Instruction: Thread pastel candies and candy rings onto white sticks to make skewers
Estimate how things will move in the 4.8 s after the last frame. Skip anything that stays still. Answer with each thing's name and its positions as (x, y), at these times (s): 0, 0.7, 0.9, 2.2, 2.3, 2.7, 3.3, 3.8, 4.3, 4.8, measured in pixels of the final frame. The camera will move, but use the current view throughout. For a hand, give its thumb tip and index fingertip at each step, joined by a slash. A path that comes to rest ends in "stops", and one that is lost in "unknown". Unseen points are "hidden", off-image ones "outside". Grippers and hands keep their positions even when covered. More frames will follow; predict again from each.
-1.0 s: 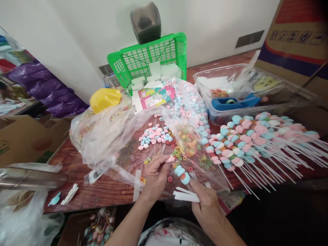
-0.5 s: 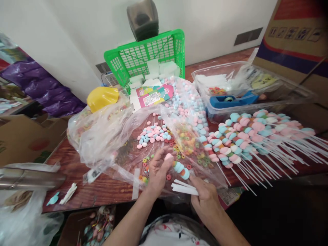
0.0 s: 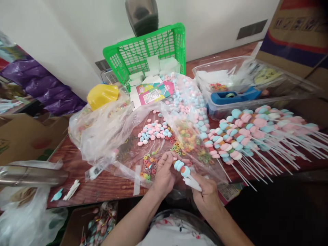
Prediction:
bundle of white sticks: (193, 184) (185, 183) (192, 190) (192, 167) (194, 168) (188, 171) (188, 170) (186, 178) (185, 181) (187, 184)
white skewer stick: hidden hidden hidden hidden hidden (180, 162) (178, 161) (178, 168) stops
blue and pink pastel candy: hidden hidden hidden hidden hidden (161, 140) (164, 151) (164, 157) (162, 160) (161, 161)
left hand: (173, 154)/(174, 158) (173, 144)/(176, 153) (174, 145)/(181, 155) unknown
right hand: (195, 182)/(181, 171) (196, 180)/(186, 171) (204, 190)/(192, 179) (188, 170)/(185, 158) (188, 170)/(184, 158) (187, 170)/(181, 158) (184, 171)/(177, 165) (189, 176)/(177, 164) (199, 181)/(183, 165) (201, 187)/(184, 169)

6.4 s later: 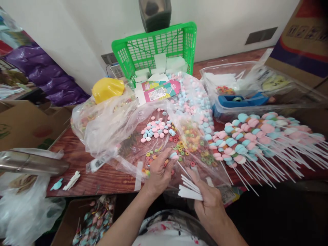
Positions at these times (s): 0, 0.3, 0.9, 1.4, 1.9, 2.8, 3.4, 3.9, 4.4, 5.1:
bundle of white sticks: (191, 191) (186, 188) (190, 183) (195, 185) (215, 168) (205, 170) (203, 170) (201, 177) (192, 177) (189, 176)
white skewer stick: (184, 171) (183, 170) (187, 169) (196, 175) (202, 159) (194, 160) (193, 160) (191, 163) (187, 163) (186, 162)
blue and pink pastel candy: (174, 156) (175, 157) (178, 156) (192, 170) (200, 154) (192, 157) (191, 158) (190, 161) (186, 161) (185, 161)
left hand: (176, 162)/(174, 150) (177, 160)/(174, 150) (182, 161)/(181, 152) (191, 179)/(195, 164) unknown
right hand: (200, 193)/(188, 168) (198, 192)/(184, 168) (201, 189)/(188, 171) (205, 188)/(193, 173) (204, 169)/(199, 169) (202, 171)/(195, 168) (202, 172)/(194, 165) (204, 178)/(194, 167) stops

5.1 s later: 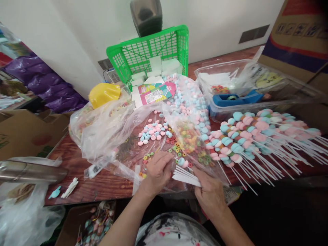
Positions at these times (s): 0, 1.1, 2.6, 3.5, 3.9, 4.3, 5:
bundle of white sticks: (187, 178) (193, 183) (194, 178) (185, 185) (185, 181) (183, 181) (183, 187)
white skewer stick: (183, 163) (184, 167) (189, 167) (182, 171) (185, 170) (186, 172) (185, 173)
blue and pink pastel candy: (182, 163) (186, 166) (191, 168) (185, 172) (189, 171) (189, 173) (187, 175)
small candy ring: (174, 158) (180, 165) (187, 166) (180, 170) (184, 170) stops
pink and blue pastel candy: hidden hidden (142, 140) (160, 157) (168, 158) (171, 159) (176, 161)
left hand: (171, 160)/(176, 157) (180, 163)/(183, 161) (142, 141)/(144, 141) (164, 160)/(162, 154) (172, 163)/(170, 153) (173, 162)/(172, 155) (177, 166)/(179, 158)
right hand: (202, 181)/(190, 167) (202, 183)/(191, 175) (200, 179)/(190, 170) (199, 186)/(185, 173) (203, 185)/(189, 173) (202, 186)/(189, 176) (199, 191)/(186, 178)

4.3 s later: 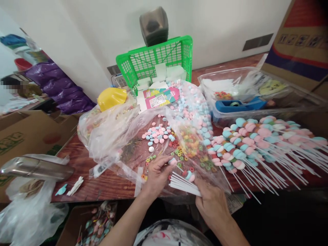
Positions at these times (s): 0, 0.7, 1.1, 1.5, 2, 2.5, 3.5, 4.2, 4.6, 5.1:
bundle of white sticks: (184, 185) (184, 191) (190, 188) (186, 190) (218, 175) (212, 174) (195, 182) (188, 185) (185, 186) (186, 181)
white skewer stick: (188, 176) (187, 177) (188, 175) (187, 175) (204, 165) (196, 164) (187, 168) (187, 170) stops
blue and pink pastel candy: (190, 177) (189, 179) (190, 176) (189, 177) (204, 167) (197, 166) (189, 169) (190, 172) stops
small candy ring: (186, 174) (184, 175) (185, 174) (185, 173) (202, 163) (194, 162) (186, 166) (186, 170) stops
pink and blue pastel candy: (173, 162) (178, 164) (175, 167) (178, 168) (200, 158) (192, 158) (181, 164) (181, 167) stops
red candy ring: hidden hidden hidden hidden hidden hidden (170, 155) (171, 160) (171, 160) (175, 162)
left hand: (174, 165)/(174, 158) (179, 169)/(181, 161) (179, 173)/(179, 160) (182, 175)/(183, 162) (168, 158)/(168, 149) (168, 156)/(173, 154) (173, 158)/(170, 152) (174, 163)/(173, 159) (173, 164)/(171, 159) (176, 166)/(177, 163)
right hand: (204, 191)/(191, 180) (201, 196)/(188, 182) (202, 193)/(189, 178) (200, 193)/(187, 178) (205, 176)/(199, 173) (197, 173)/(197, 182) (198, 180)/(188, 171) (203, 186)/(190, 172) stops

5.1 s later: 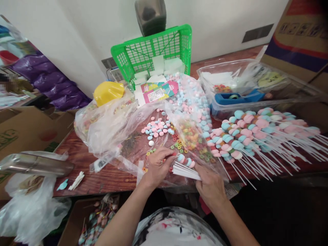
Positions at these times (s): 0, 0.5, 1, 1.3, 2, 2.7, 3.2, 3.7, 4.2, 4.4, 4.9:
bundle of white sticks: (186, 172) (186, 177) (188, 176) (187, 178) (195, 173) (207, 169) (197, 170) (192, 173) (193, 175) (189, 177) (187, 179)
pink and blue pastel candy: (181, 159) (178, 160) (180, 160) (181, 161) (183, 158) (189, 155) (183, 155) (179, 158) (179, 159) (178, 160) (180, 161)
red candy ring: (175, 154) (174, 156) (177, 158) hidden hidden (186, 151) (180, 152) (176, 156) (175, 156) (174, 158) (176, 158)
white pastel candy: (151, 143) (151, 143) (151, 143) (151, 143) (151, 143) (151, 138) (153, 143) (153, 144) (160, 146) (165, 152) (169, 155)
left hand: (176, 157)/(177, 155) (174, 153)/(177, 148) (179, 156)/(182, 155) (179, 155)/(184, 154) (170, 149)/(177, 145) (150, 138)/(151, 140) (152, 145)/(156, 142) (154, 145)/(156, 143) (164, 151)/(162, 144) (171, 157)/(168, 150) (172, 158)/(172, 152)
right hand: (203, 176)/(189, 161) (199, 177)/(187, 164) (198, 176)/(187, 162) (197, 176)/(184, 165) (196, 175)/(188, 169) (195, 171)/(191, 170) (196, 171)/(189, 167) (197, 174)/(187, 167) (198, 176)/(186, 165) (199, 177)/(185, 165) (203, 179)/(189, 165)

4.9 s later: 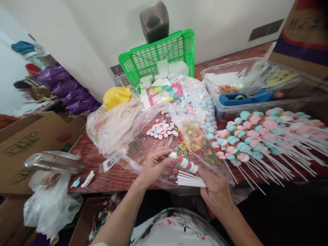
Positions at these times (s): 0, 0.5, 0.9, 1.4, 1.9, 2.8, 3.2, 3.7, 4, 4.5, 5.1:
bundle of white sticks: (191, 180) (190, 183) (188, 183) (188, 180) (184, 183) (251, 144) (205, 164) (198, 167) (194, 172) (197, 169) (192, 177)
blue and pink pastel candy: (193, 167) (191, 169) (191, 170) (191, 168) (185, 170) hidden hidden hidden hidden hidden hidden
pink pastel candy: hidden hidden hidden hidden hidden hidden hidden hidden hidden (160, 137) (170, 148)
white skewer stick: hidden hidden hidden hidden hidden hidden hidden hidden (188, 165) (184, 157) (183, 161)
left hand: (176, 159)/(176, 153) (173, 158)/(170, 150) (175, 159)/(176, 156) (176, 157)/(175, 147) (176, 151)/(180, 151) (171, 159)/(176, 154) (171, 157)/(173, 163) (163, 138)/(162, 141) (156, 132)/(158, 134) (162, 139)/(164, 139) (173, 150)/(170, 143)
right hand: (207, 181)/(193, 166) (207, 184)/(191, 169) (204, 183)/(191, 174) (203, 183)/(190, 173) (195, 183)/(181, 174) (278, 157)/(265, 147) (194, 167)/(192, 165) (195, 170)/(189, 166) (193, 172)/(187, 164) (192, 168)/(186, 164) (202, 177)/(188, 165)

